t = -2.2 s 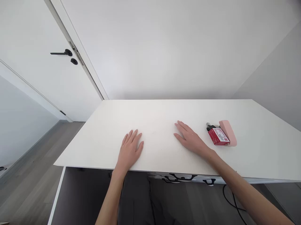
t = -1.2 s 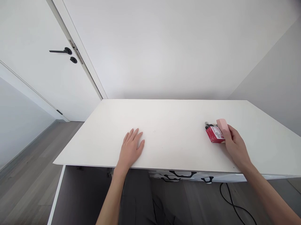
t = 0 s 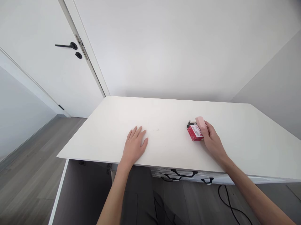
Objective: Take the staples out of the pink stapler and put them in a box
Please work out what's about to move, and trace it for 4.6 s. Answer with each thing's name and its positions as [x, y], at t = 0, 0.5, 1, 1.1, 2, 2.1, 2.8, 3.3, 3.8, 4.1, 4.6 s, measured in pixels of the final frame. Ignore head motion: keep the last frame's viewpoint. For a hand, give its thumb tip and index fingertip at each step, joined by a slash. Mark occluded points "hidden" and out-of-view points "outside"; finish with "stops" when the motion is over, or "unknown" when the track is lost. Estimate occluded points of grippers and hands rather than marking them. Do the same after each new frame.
pink stapler: [202, 127] [177, 125] [171, 125] stops
black binder clips: [190, 124] [168, 122] [162, 122] [162, 122] [163, 120] [163, 120] [131, 115] [125, 116] stops
red and white staple box: [197, 131] [171, 129] [165, 128] stops
red and white staple box: [195, 134] [171, 132] [165, 131] stops
red and white staple box: [193, 136] [170, 134] [165, 134] stops
left hand: [146, 139]/[146, 132] [146, 139]/[147, 132] [147, 139]/[147, 132] [147, 139]/[146, 132] [162, 119]/[158, 125] [162, 119]/[158, 124] [128, 113]/[126, 117] [123, 115]/[122, 119] [125, 116]/[123, 120] [129, 117]/[126, 117] [169, 139]/[164, 118]
right hand: [203, 127]/[202, 121] [178, 126]/[178, 119] [178, 116]/[175, 114] [179, 113]/[174, 113] [177, 108]/[172, 112] stops

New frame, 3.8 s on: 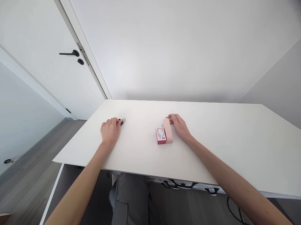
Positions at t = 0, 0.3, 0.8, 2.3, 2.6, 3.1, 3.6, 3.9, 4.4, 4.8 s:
pink stapler: [168, 130] [168, 130] [168, 130] [168, 130] [168, 131] [165, 132] [162, 130] stops
red and white staple box: [161, 134] [161, 134] [161, 134] [104, 141] stops
red and white staple box: [161, 137] [161, 137] [161, 137] [115, 136] stops
red and white staple box: [161, 140] [161, 140] [161, 139] [119, 130] stops
left hand: [120, 120]/[119, 125] [124, 121]/[122, 122] [165, 146]/[160, 122] [111, 145]/[100, 128] [120, 140]/[114, 127] [150, 137]/[151, 132] [157, 133]/[155, 136] [159, 135]/[155, 137] [161, 138]/[159, 135] [161, 137]/[160, 137]

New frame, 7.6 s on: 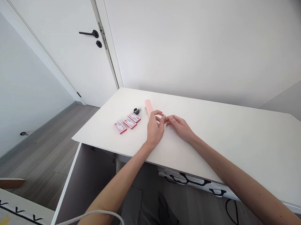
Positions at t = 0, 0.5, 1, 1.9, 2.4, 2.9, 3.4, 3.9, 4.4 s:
red and white staple box: [120, 127] [120, 127] [122, 127] [150, 140] [161, 128] [169, 131] [176, 135] [178, 139] [176, 136]
small strip of metal staples: [165, 117] [170, 118] [179, 122] [178, 127] [180, 126] [180, 120] [174, 128] [172, 133] hidden
left hand: [164, 117]/[162, 114] [169, 119]/[167, 116] [133, 125]/[125, 116] [154, 144]/[150, 136] [167, 132]/[162, 126] [173, 137]/[169, 129] [169, 133]/[166, 126] [169, 131]/[169, 127] [171, 135]/[172, 129]
right hand: [170, 117]/[164, 121] [172, 119]/[169, 123] [181, 122]/[179, 128] [181, 126]/[178, 132] [182, 125]/[179, 130] [183, 120]/[181, 124] [177, 129]/[176, 130] [174, 137]/[173, 130] [174, 142]/[172, 132]

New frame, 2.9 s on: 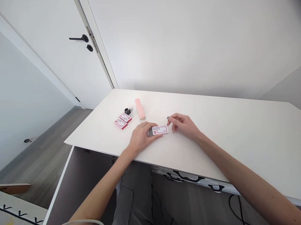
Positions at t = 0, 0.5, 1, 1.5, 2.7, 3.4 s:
red and white staple box: [159, 130] [166, 134] [168, 137] [166, 135] [164, 134] [139, 134]
small strip of metal staples: [168, 118] [162, 127] [161, 132] hidden hidden hidden
left hand: [162, 136]/[158, 128] [158, 132]/[156, 125] [158, 130]/[158, 126] [159, 134]/[161, 128] [164, 140]/[161, 134] [138, 140]/[136, 133]
right hand: [169, 118]/[169, 123] [164, 128]/[164, 129] [163, 136]/[162, 129] [163, 141]/[161, 131] [168, 121]/[173, 131] [168, 122]/[174, 131]

